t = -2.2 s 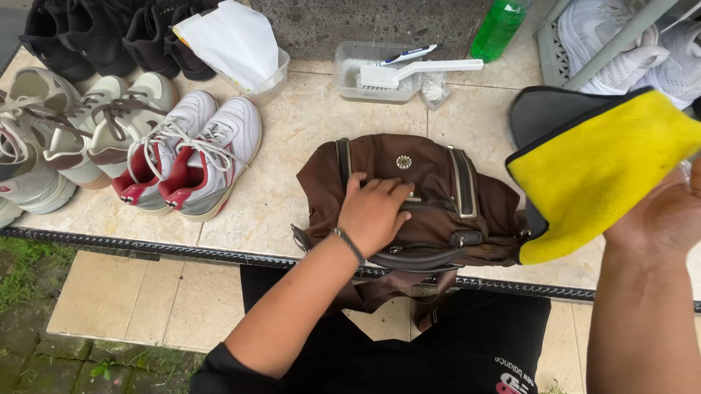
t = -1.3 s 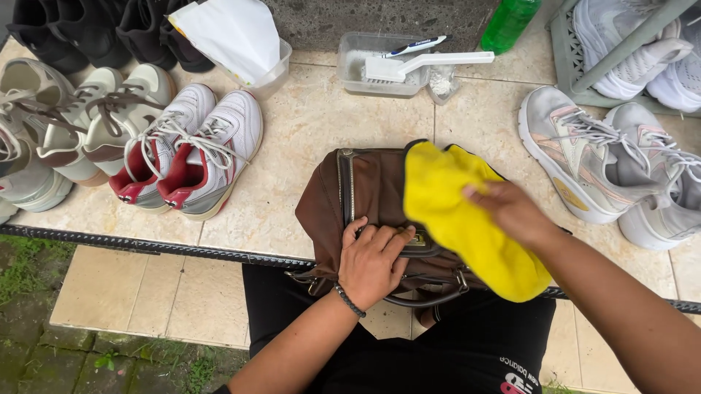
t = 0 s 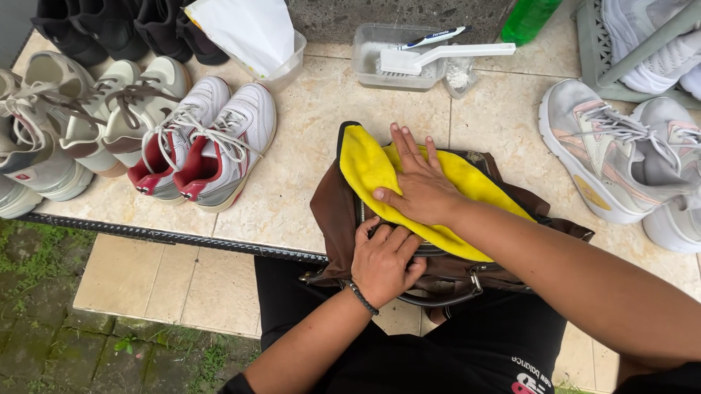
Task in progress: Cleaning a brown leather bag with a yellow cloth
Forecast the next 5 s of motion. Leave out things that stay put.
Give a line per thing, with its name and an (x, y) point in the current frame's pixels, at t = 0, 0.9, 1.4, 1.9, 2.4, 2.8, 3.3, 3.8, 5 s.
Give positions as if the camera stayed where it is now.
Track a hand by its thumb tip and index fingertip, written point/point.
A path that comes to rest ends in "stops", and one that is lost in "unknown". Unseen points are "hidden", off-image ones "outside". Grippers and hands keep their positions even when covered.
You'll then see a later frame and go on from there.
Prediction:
brown leather bag: (433, 232) (426, 217) (430, 227) (430, 227) (427, 220) (430, 218) (433, 217) stops
yellow and grey cloth: (427, 195) (498, 199) (505, 186) (487, 207) (611, 177) (504, 185) (490, 188) (483, 184) (474, 184)
left hand: (416, 253)/(417, 242) (380, 176)/(340, 139) (464, 197)/(452, 142) (492, 195)/(469, 142) (378, 153)/(352, 133) (374, 161)/(354, 140) (367, 138)/(366, 134) (364, 138)/(364, 135) (356, 141)/(359, 139)
right hand: (372, 191)/(375, 159) (516, 167)/(513, 163) (533, 175)/(533, 135) (496, 184)/(492, 169) outside (468, 154)/(468, 142) (406, 175)/(408, 166) (395, 184)/(389, 163) (385, 187)/(380, 164)

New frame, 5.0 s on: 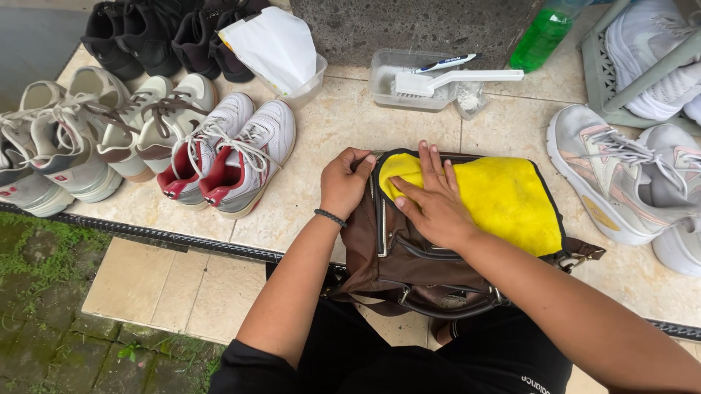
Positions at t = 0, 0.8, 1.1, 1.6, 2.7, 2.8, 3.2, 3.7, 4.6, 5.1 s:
yellow and grey cloth: (482, 199) (474, 201) (474, 200) (474, 197) (491, 186) (496, 183) (510, 192) (493, 186) (487, 186) (493, 193)
left hand: (369, 157)/(372, 155) (372, 157)/(372, 156) (371, 158)/(372, 157) (371, 156)/(373, 157) (374, 173)/(372, 152) (375, 175)/(372, 154) (410, 159)/(379, 154) (397, 179)/(380, 162) (371, 162)/(367, 151) (368, 161)/(362, 155)
right hand: (396, 201)/(391, 179) (390, 224)/(388, 219) (387, 233)/(386, 232) (393, 210)/(393, 206) (386, 167)/(386, 152) (407, 159)/(404, 150) (459, 159)/(456, 157) (394, 157)/(385, 146) (381, 163)/(383, 150) (433, 161)/(437, 157)

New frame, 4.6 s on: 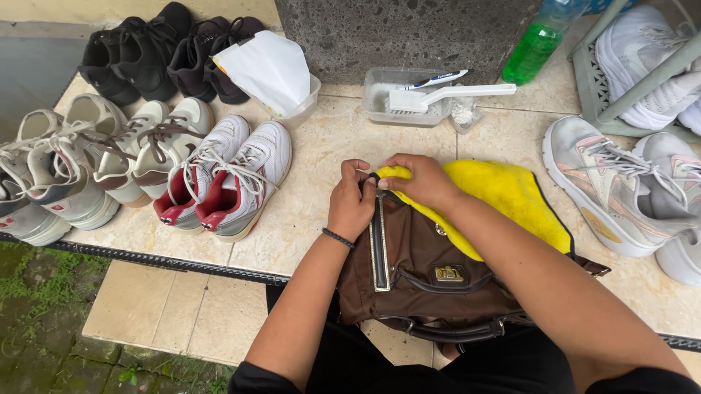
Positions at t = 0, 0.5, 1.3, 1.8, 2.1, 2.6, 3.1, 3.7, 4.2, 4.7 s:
yellow and grey cloth: (487, 204) (493, 209) (540, 241) (519, 193) (524, 205) (514, 190) (529, 210) (516, 196) (507, 197) (519, 205)
left hand: (369, 182)/(365, 171) (367, 182)/(360, 175) (368, 181)/(359, 174) (355, 179)/(349, 174) (359, 178)/(355, 171) (458, 233)/(452, 203) (458, 234)/(442, 218) (458, 230)/(447, 214) (451, 233)/(437, 216) (443, 224)/(434, 190)
right hand: (380, 182)/(381, 169) (432, 179)/(435, 174) (516, 195)/(511, 191) (515, 136)/(506, 144) (459, 197)/(458, 183) (524, 161)/(516, 160) (463, 208)/(468, 207) (516, 163)/(501, 170) (417, 194)/(428, 201) (472, 175)/(467, 191)

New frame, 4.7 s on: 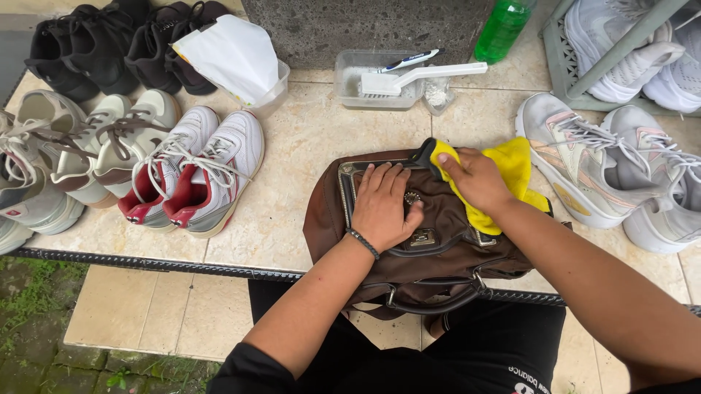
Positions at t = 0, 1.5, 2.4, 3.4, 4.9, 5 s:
yellow and grey cloth: (493, 181) (505, 189) (507, 198) (635, 168) (482, 207) (489, 222)
left hand: (419, 204)/(409, 171) (407, 169)/(404, 167) (407, 166)/(404, 165) (402, 162)/(402, 161) (399, 153)/(394, 153) (400, 152)/(395, 153)
right hand: (446, 154)/(443, 170) (446, 185)/(448, 191) (486, 195)/(482, 202) (696, 148)/(687, 137) (463, 231)/(471, 217) (478, 253)/(485, 238)

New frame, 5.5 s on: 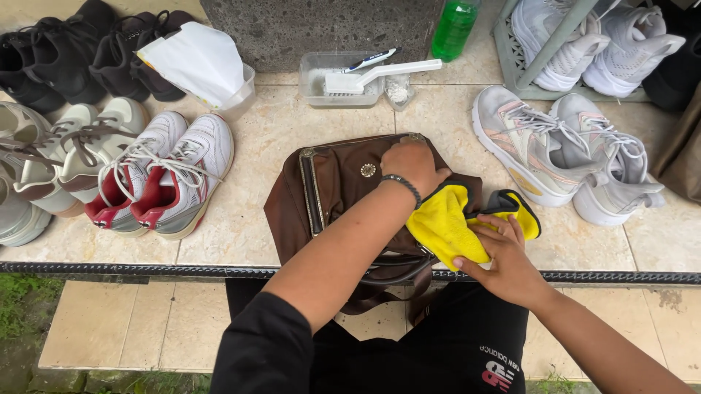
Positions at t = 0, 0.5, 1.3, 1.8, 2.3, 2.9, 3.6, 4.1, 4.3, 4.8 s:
yellow and grey cloth: (466, 221) (556, 178) (451, 152) (447, 183) (472, 190) (541, 169) (485, 197) (424, 170) stops
left hand: (446, 170)/(418, 156) (405, 167)/(394, 171) (400, 173)/(392, 174) (402, 164)/(394, 166) (411, 151)/(401, 153) (367, 164)/(360, 158) (348, 186)/(349, 167) stops
right hand: (451, 263)/(459, 240) (584, 194)/(577, 172) (446, 146)/(443, 133) (422, 217)/(442, 219) (451, 234)/(453, 224) (566, 160)/(563, 149) (509, 193)/(493, 181) (390, 183)/(387, 158) stops

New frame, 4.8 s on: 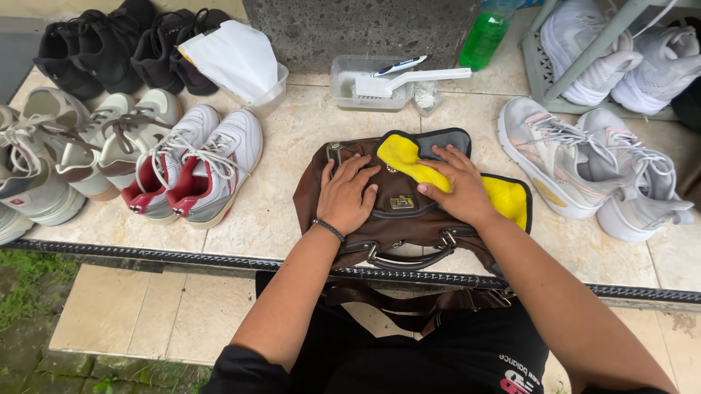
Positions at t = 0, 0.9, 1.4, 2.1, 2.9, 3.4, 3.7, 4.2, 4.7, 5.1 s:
yellow and grey cloth: (455, 175) (423, 177) (455, 161) (473, 170) (461, 197) (477, 193) (477, 156) (493, 177) (493, 177) (486, 173)
left hand: (375, 185)/(378, 168) (369, 192)/(361, 170) (369, 190)/(364, 155) (368, 193)/(367, 156) (368, 195)/(367, 160) (368, 195)/(368, 160) (369, 194)/(369, 159) (370, 195)/(370, 160) (399, 232)/(398, 200) (401, 188)/(400, 183)
right hand: (418, 188)/(419, 161) (389, 188)/(377, 169) (450, 146)/(454, 126) (469, 173)/(464, 148) (458, 203)/(451, 210) (479, 174)/(474, 178) (465, 172)/(464, 148) (403, 210)/(409, 204) (438, 196)/(434, 189) (496, 180)/(502, 170)

